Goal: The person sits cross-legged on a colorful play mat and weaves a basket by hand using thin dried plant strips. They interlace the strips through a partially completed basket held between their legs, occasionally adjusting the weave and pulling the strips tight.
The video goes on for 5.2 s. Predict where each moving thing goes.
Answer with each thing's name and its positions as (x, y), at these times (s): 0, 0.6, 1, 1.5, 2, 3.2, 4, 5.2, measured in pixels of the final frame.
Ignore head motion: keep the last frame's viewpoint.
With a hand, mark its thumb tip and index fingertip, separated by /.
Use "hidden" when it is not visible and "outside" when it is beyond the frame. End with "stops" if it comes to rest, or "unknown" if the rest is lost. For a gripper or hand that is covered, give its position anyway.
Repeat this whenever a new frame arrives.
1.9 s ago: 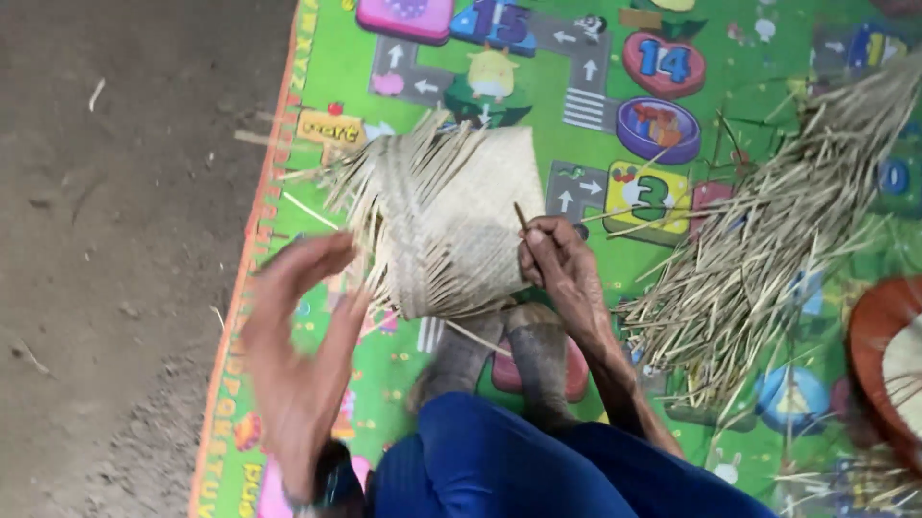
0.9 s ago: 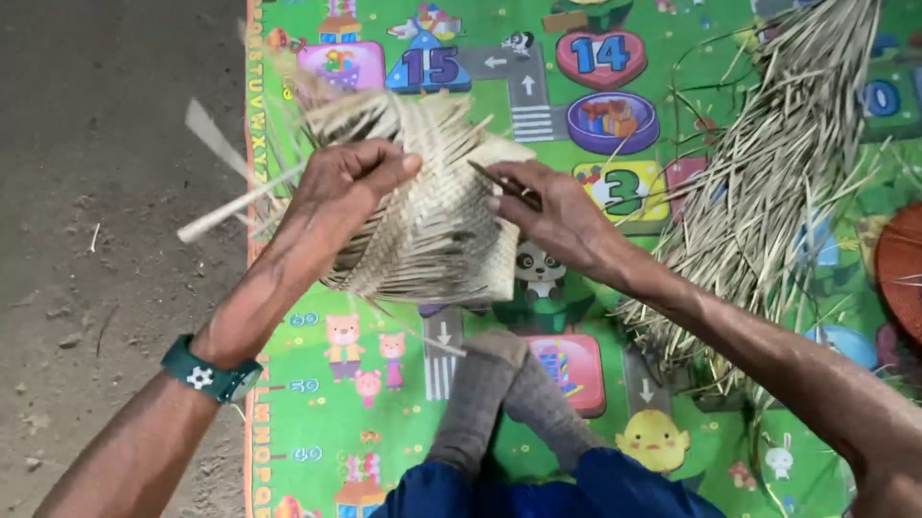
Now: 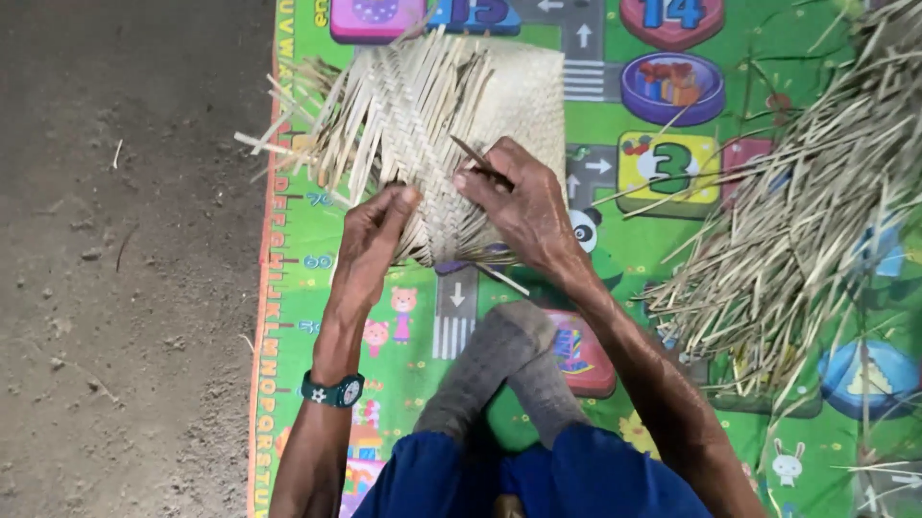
partly woven straw basket: (449, 141) (417, 150) (414, 149) (408, 155) (456, 208) (481, 205) (473, 203) (458, 199)
small brown weaving stick: (483, 163) (425, 161) (431, 154) (450, 107) hidden hidden (543, 179) hidden
left hand: (419, 195)/(429, 196) (408, 235)/(401, 236) (409, 227)/(409, 241) (411, 231)/(377, 254) (421, 247)/(378, 262) (446, 258)/(464, 243) (441, 257)/(457, 246) (454, 232)/(439, 260)
right hand: (457, 178)/(464, 179) (412, 166)/(414, 168) (415, 154)/(415, 158) (435, 109)/(447, 117) (552, 116)/(557, 126) (545, 137)/(536, 116) (509, 189)/(501, 174) (487, 180)/(489, 177)

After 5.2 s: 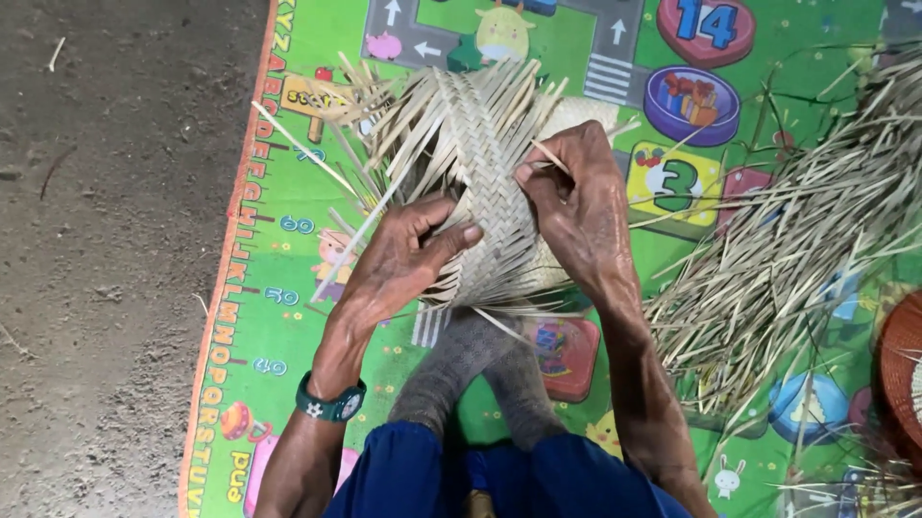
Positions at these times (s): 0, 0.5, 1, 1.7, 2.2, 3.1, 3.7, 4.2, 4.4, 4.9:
partly woven straw basket: (493, 187) (494, 189) (491, 192) (499, 181) (511, 187) (488, 198) stops
left hand: (485, 223)/(463, 251) (467, 234)/(453, 258) (473, 236)/(463, 261) (467, 222)/(471, 223) (459, 231)/(455, 211) (455, 242)/(443, 224) (452, 236)/(459, 202) (452, 242)/(470, 202) (457, 243)/(475, 205) (445, 246)/(460, 201)
right hand: (526, 170)/(529, 168) (556, 159)/(554, 161) (513, 163)/(516, 161) (519, 160)/(534, 183) (550, 174)/(557, 183) (534, 194)/(538, 143) (536, 189)/(538, 132) (517, 204)/(512, 164) (516, 194)/(509, 164) (567, 177)/(566, 141)

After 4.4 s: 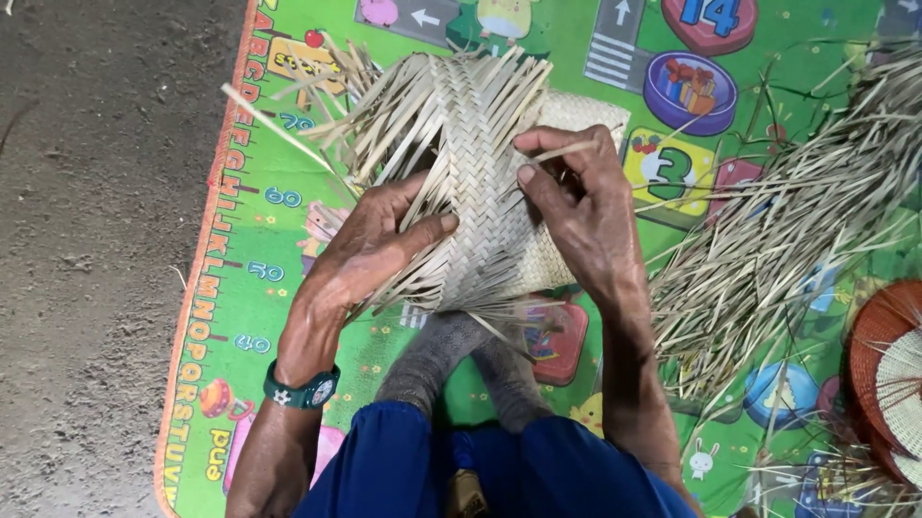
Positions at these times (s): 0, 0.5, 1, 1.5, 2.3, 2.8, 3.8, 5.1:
partly woven straw basket: (490, 180) (488, 181) (486, 179) (482, 180) (475, 177) (486, 178) (486, 174) (466, 176)
left hand: (455, 221)/(475, 182) (443, 224)/(460, 178) (452, 224)/(472, 178) (445, 224)/(465, 191) (451, 206)/(385, 222) (457, 243)/(461, 227) (452, 222)/(438, 162) (411, 195)/(413, 207)
right hand: (521, 171)/(515, 140) (572, 157)/(572, 119) (538, 161)/(544, 125) (537, 181)/(530, 147) (513, 186)/(511, 156) (537, 172)/(530, 169) (528, 163)/(530, 169) (608, 203)/(575, 193)

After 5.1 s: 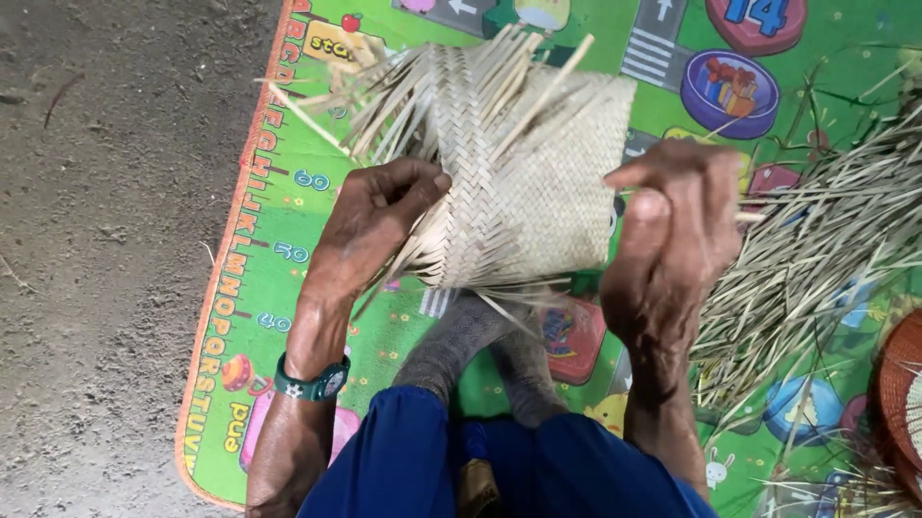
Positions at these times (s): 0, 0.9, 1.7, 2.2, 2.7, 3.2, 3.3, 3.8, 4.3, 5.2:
partly woven straw basket: (504, 165) (514, 121) (519, 132) stops
small brown weaving stick: hidden (612, 164) (549, 239) hidden hidden hidden hidden hidden hidden hidden
single dried plant strip: (713, 216) hidden hidden (576, 248) (580, 261) (590, 264) (587, 261) (576, 252) (568, 239) (568, 237)
left hand: (449, 182)/(449, 195) (464, 180)/(464, 192) (462, 190)/(465, 198) (452, 200)/(467, 200) (446, 205)/(465, 197) (464, 204)/(471, 209) (467, 201)/(471, 212) (466, 204)/(469, 212) (450, 233)/(454, 197) (461, 254)/(467, 239)
right hand: (661, 197)/(621, 187) (689, 219)/(635, 140) (569, 202)/(505, 241) (523, 222)/(509, 204) (533, 234)/(518, 223) (537, 232)/(514, 217) (537, 229)/(513, 217) (520, 227)/(511, 226) (515, 215)/(508, 209) (510, 212)/(507, 210)

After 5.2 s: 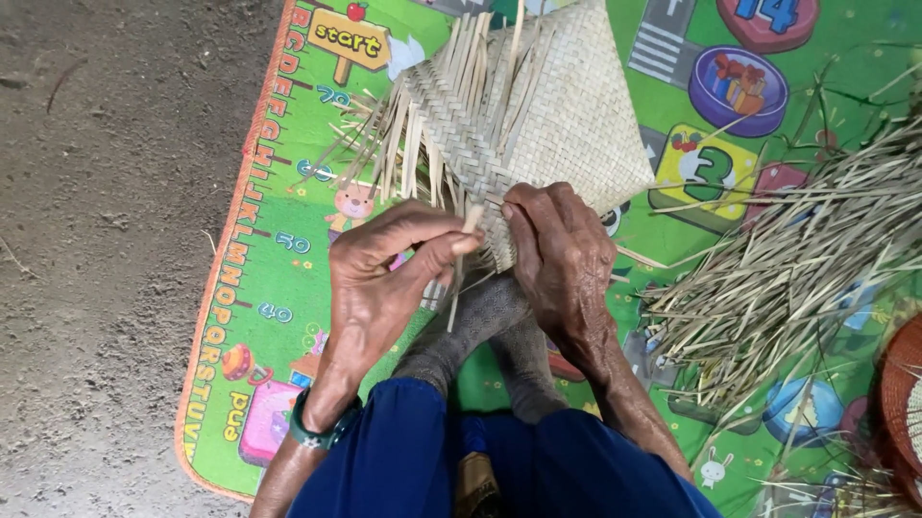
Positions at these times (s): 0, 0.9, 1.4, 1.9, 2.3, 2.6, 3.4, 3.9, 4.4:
single dried plant strip: (569, 230) (559, 230) (566, 232) (570, 232) (579, 226) (580, 226) (580, 215) stops
left hand: (460, 244)/(467, 228) (434, 199)/(434, 215) (451, 187)/(444, 208) (456, 187)/(444, 207) (463, 186)/(455, 198) (449, 187)/(451, 188) (451, 175)/(452, 182) (452, 184)/(453, 191) (454, 251)/(435, 218)
right hand: (511, 204)/(507, 201) (493, 212)/(498, 208) (495, 211)/(510, 214) (493, 211)/(515, 216) (494, 205)/(523, 210) (488, 210)/(525, 209) (499, 210)/(540, 201) (497, 199)/(532, 192) (500, 212)/(534, 199)

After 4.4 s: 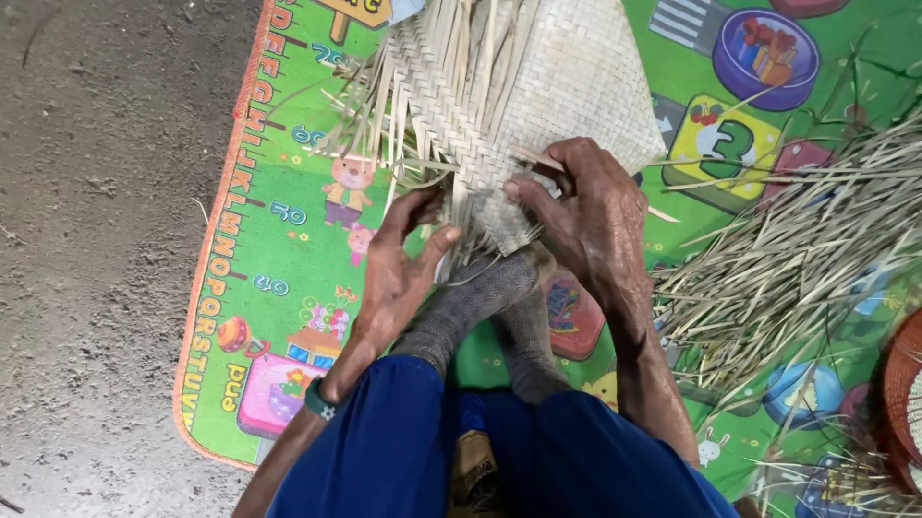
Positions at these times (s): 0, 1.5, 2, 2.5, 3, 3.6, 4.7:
partly woven straw basket: (524, 104) (491, 92) (509, 94) (506, 95) (508, 103) stops
single dried plant strip: (594, 184) (550, 110) (550, 183) (532, 173) (600, 224) (646, 261) (614, 243)
left hand: (457, 226)/(438, 190) (444, 154)/(445, 139) (447, 142)/(456, 159) (460, 146)/(457, 156) (454, 144)/(454, 161) (449, 148)/(449, 150) (436, 139)/(429, 178)
right hand: (508, 184)/(545, 171) (472, 134)/(483, 100) (478, 164)/(482, 153) (495, 164)/(491, 163) (585, 230)/(591, 229) (601, 248)/(609, 252) (592, 232)/(583, 230)

